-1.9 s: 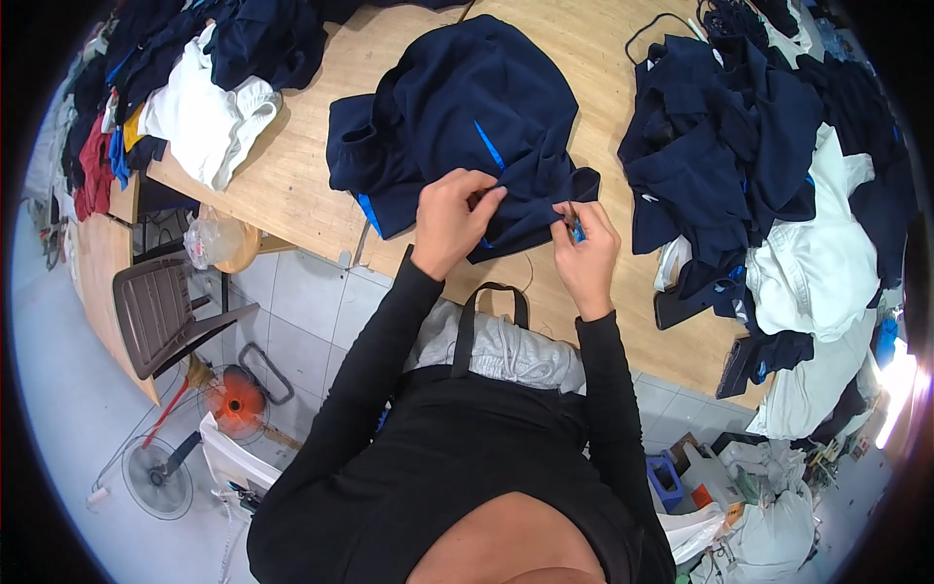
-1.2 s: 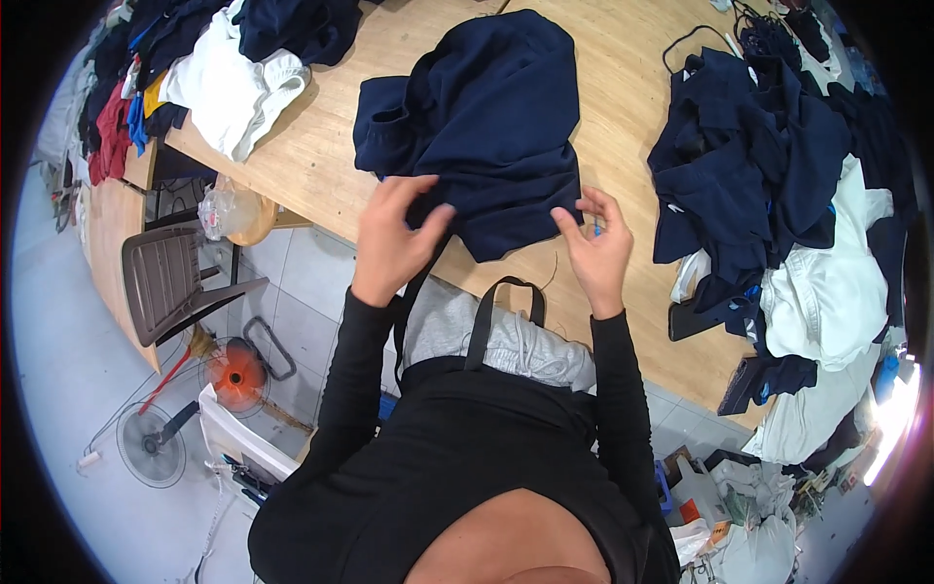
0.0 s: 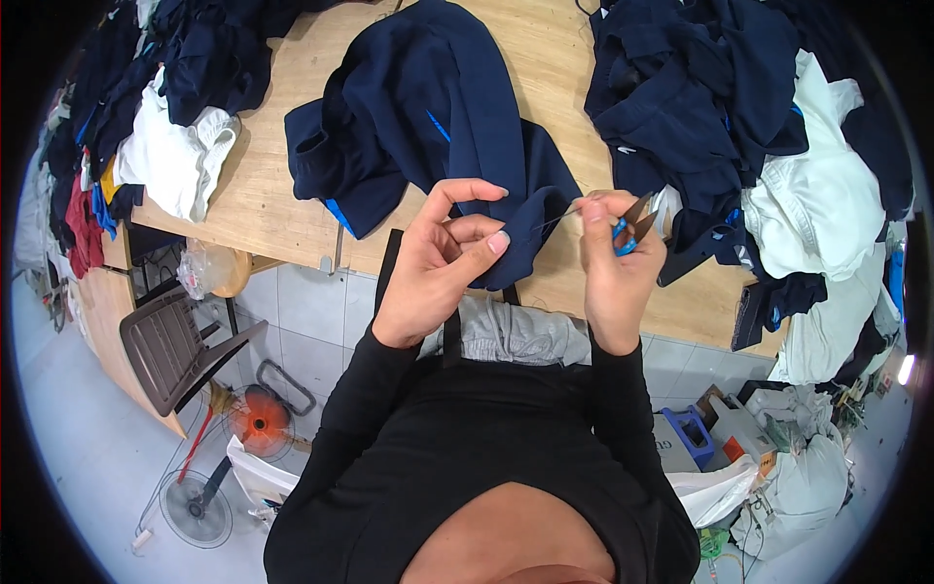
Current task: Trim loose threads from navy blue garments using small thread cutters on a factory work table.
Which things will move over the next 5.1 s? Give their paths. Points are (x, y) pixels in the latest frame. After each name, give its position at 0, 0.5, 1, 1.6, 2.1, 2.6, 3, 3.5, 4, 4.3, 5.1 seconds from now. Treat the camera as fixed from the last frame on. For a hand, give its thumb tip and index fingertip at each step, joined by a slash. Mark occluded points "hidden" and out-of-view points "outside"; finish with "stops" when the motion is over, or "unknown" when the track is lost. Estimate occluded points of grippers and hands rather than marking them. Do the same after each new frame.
blue thread snips: (630, 231) (566, 272) (610, 257) (570, 273) (577, 267) (566, 307) (571, 323) (540, 268) (536, 260) (554, 262) (580, 240)
left hand: (505, 244)/(500, 198) (505, 255)/(485, 187) (509, 262)/(513, 211) (499, 240)/(497, 205) (513, 278)/(516, 217) (511, 266)/(522, 236) (489, 244)/(481, 235) (485, 251)/(479, 246) (495, 260)/(486, 250) (472, 243)/(474, 238) (508, 247)/(524, 251)
right hand: (589, 207)/(587, 211) (529, 244)/(535, 231) (573, 229)/(580, 226) (529, 252)/(537, 226) (538, 250)/(547, 244) (521, 297)/(533, 286) (515, 319)/(538, 283) (512, 265)/(551, 247) (514, 259)/(546, 248) (528, 254)/(561, 244) (550, 220)/(551, 200)

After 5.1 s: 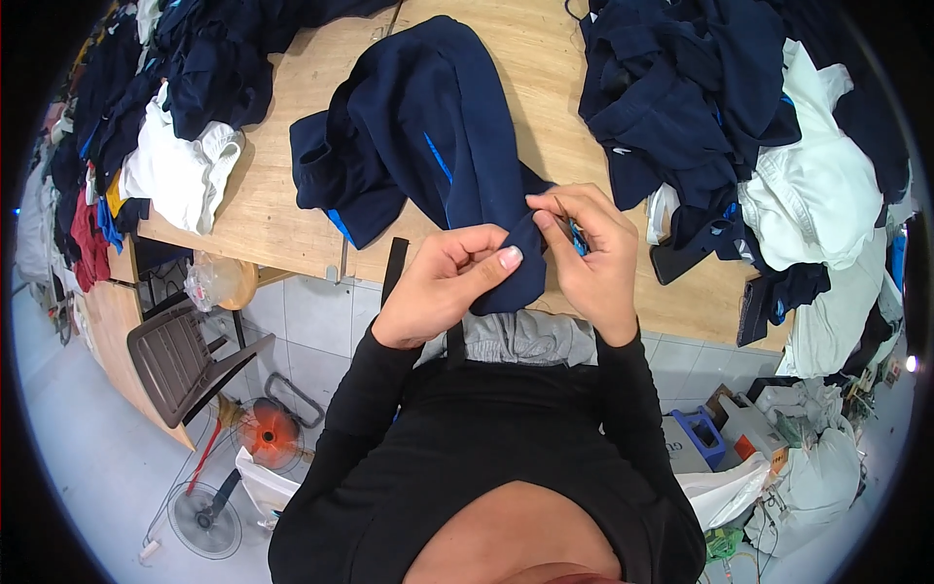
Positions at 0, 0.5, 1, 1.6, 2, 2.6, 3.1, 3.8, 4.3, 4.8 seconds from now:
blue thread snips: (576, 238) (559, 301) (576, 289) (607, 265) (618, 267) (610, 265) (582, 273) (587, 271) (558, 271) (561, 270)
left hand: (507, 248)/(523, 252) (498, 251)/(523, 233) (498, 247)/(520, 229) (493, 244)/(519, 226) (492, 243)/(517, 223) (495, 242)/(519, 223) (498, 241)/(520, 222) (481, 231)/(507, 212) (491, 241)/(513, 221) (488, 242)/(510, 224)
right hand: (547, 221)/(546, 201) (547, 268)/(530, 246) (556, 261)/(548, 245) (566, 246)/(574, 236) (577, 242)/(582, 232) (567, 244)/(573, 232) (556, 258)/(549, 241) (552, 257)/(581, 233) (523, 273)/(556, 255) (524, 271)/(558, 258)

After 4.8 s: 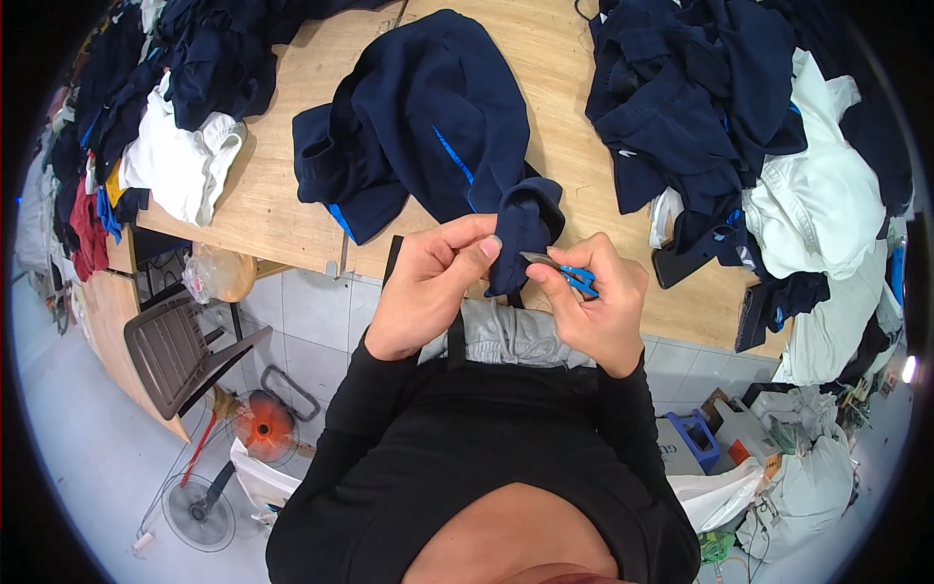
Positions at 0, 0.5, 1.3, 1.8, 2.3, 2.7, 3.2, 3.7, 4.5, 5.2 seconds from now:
blue thread snips: (565, 273) (583, 279) (569, 313) (621, 279) (618, 270) (567, 267) (566, 263) (639, 243) (596, 334) (608, 313)
left hand: (492, 243)/(514, 224) (502, 253)/(521, 238) (494, 239)/(519, 228) (486, 228)/(508, 219) (490, 213)/(512, 198) (496, 212)/(518, 190) (504, 222)/(522, 198) (543, 268)/(559, 217) (498, 229)/(479, 191) (523, 256)/(512, 200)
right hand: (527, 272)/(562, 260) (542, 258)/(550, 230) (539, 270)/(543, 244) (575, 251)/(586, 247) (591, 238)/(599, 227) (531, 260)/(575, 241) (537, 255)/(571, 246) (592, 254)/(596, 198) (582, 285)/(593, 287) (548, 276)/(556, 249)

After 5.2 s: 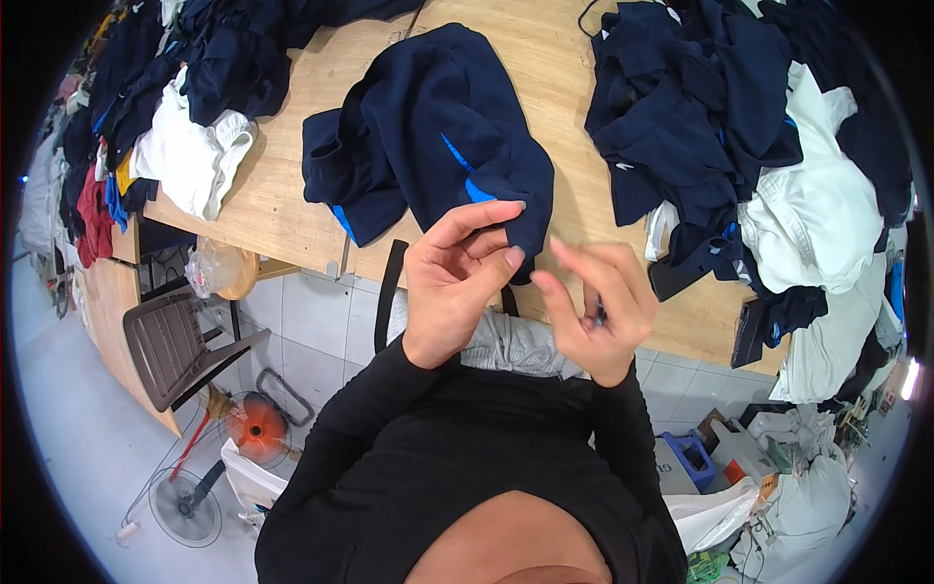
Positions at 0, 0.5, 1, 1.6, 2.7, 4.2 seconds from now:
blue thread snips: (598, 314) (542, 331) (583, 287) (554, 277) (547, 274) (597, 284)
left hand: (517, 257)/(508, 202) (510, 260)/(493, 215) (515, 267)/(494, 251) (517, 274)/(499, 262) (522, 276)/(499, 267) (508, 267)/(490, 218)
right hand: (541, 278)/(548, 249) (510, 285)/(518, 281) (532, 295)/(568, 255) (518, 274)/(558, 248) (524, 262)/(553, 260) (551, 254)/(587, 238)

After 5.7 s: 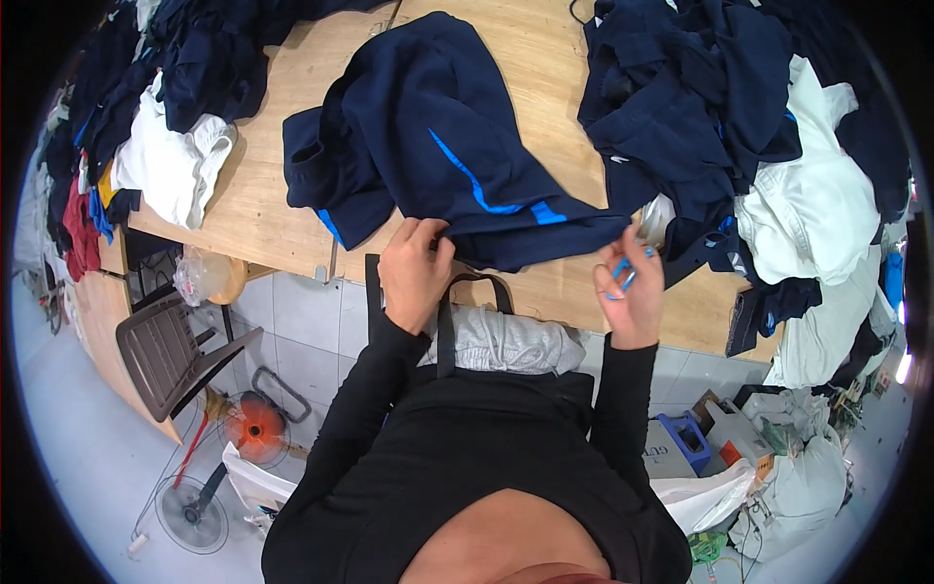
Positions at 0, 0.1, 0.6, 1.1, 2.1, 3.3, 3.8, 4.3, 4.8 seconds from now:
navy garment with blue stripes: (435, 146) (434, 148) (451, 168) (441, 176) (455, 164) (423, 127) (429, 138) (435, 146) (433, 132)
blue thread snips: (628, 269) (648, 269) (683, 263) (681, 272) (668, 249) (614, 256) (603, 258) (620, 255) (617, 246)
left hand: (445, 238)/(445, 228) (432, 223)/(435, 217) (337, 211)/(341, 225) (340, 237)/(343, 245) (463, 229)/(473, 198) (496, 251)/(506, 175) (448, 170)/(381, 93) (493, 185)/(395, 90) (456, 161)/(405, 95)
right hand: (629, 236)/(627, 231) (661, 236)/(653, 223) (676, 250)/(663, 247) (684, 256)/(673, 266) (643, 247)/(638, 242) (577, 244)/(586, 192) (569, 247)/(566, 231) (589, 242)/(578, 225) (590, 236)/(578, 227)

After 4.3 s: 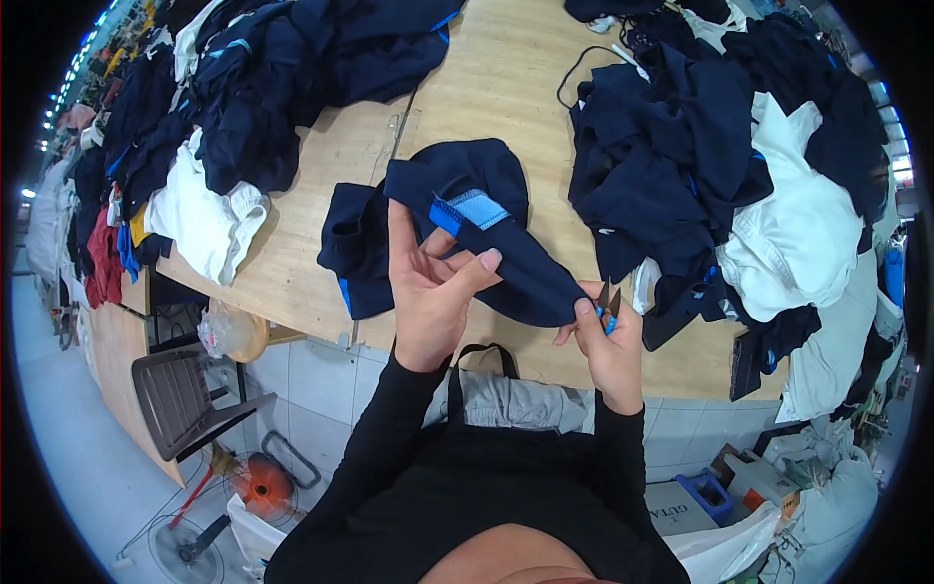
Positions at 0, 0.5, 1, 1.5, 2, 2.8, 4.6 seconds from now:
navy garment with blue stripes: (445, 226) (444, 214) (435, 213) (426, 222) (440, 227) stops
blue thread snips: (607, 311) (606, 305) (620, 311) (594, 317) (566, 336) (564, 334) (533, 321)
left hand: (492, 257)/(412, 178) (462, 238)/(421, 183) (482, 255)/(462, 203) (480, 273)/(455, 219) (517, 309)/(499, 245) (520, 310)/(500, 251) (346, 268)/(311, 243)
right hand: (579, 302)/(569, 289) (581, 298)/(571, 291) (621, 301)/(584, 257) (590, 323)/(591, 316) (540, 339)/(565, 324) (536, 332)/(561, 327) (529, 327)/(545, 291)

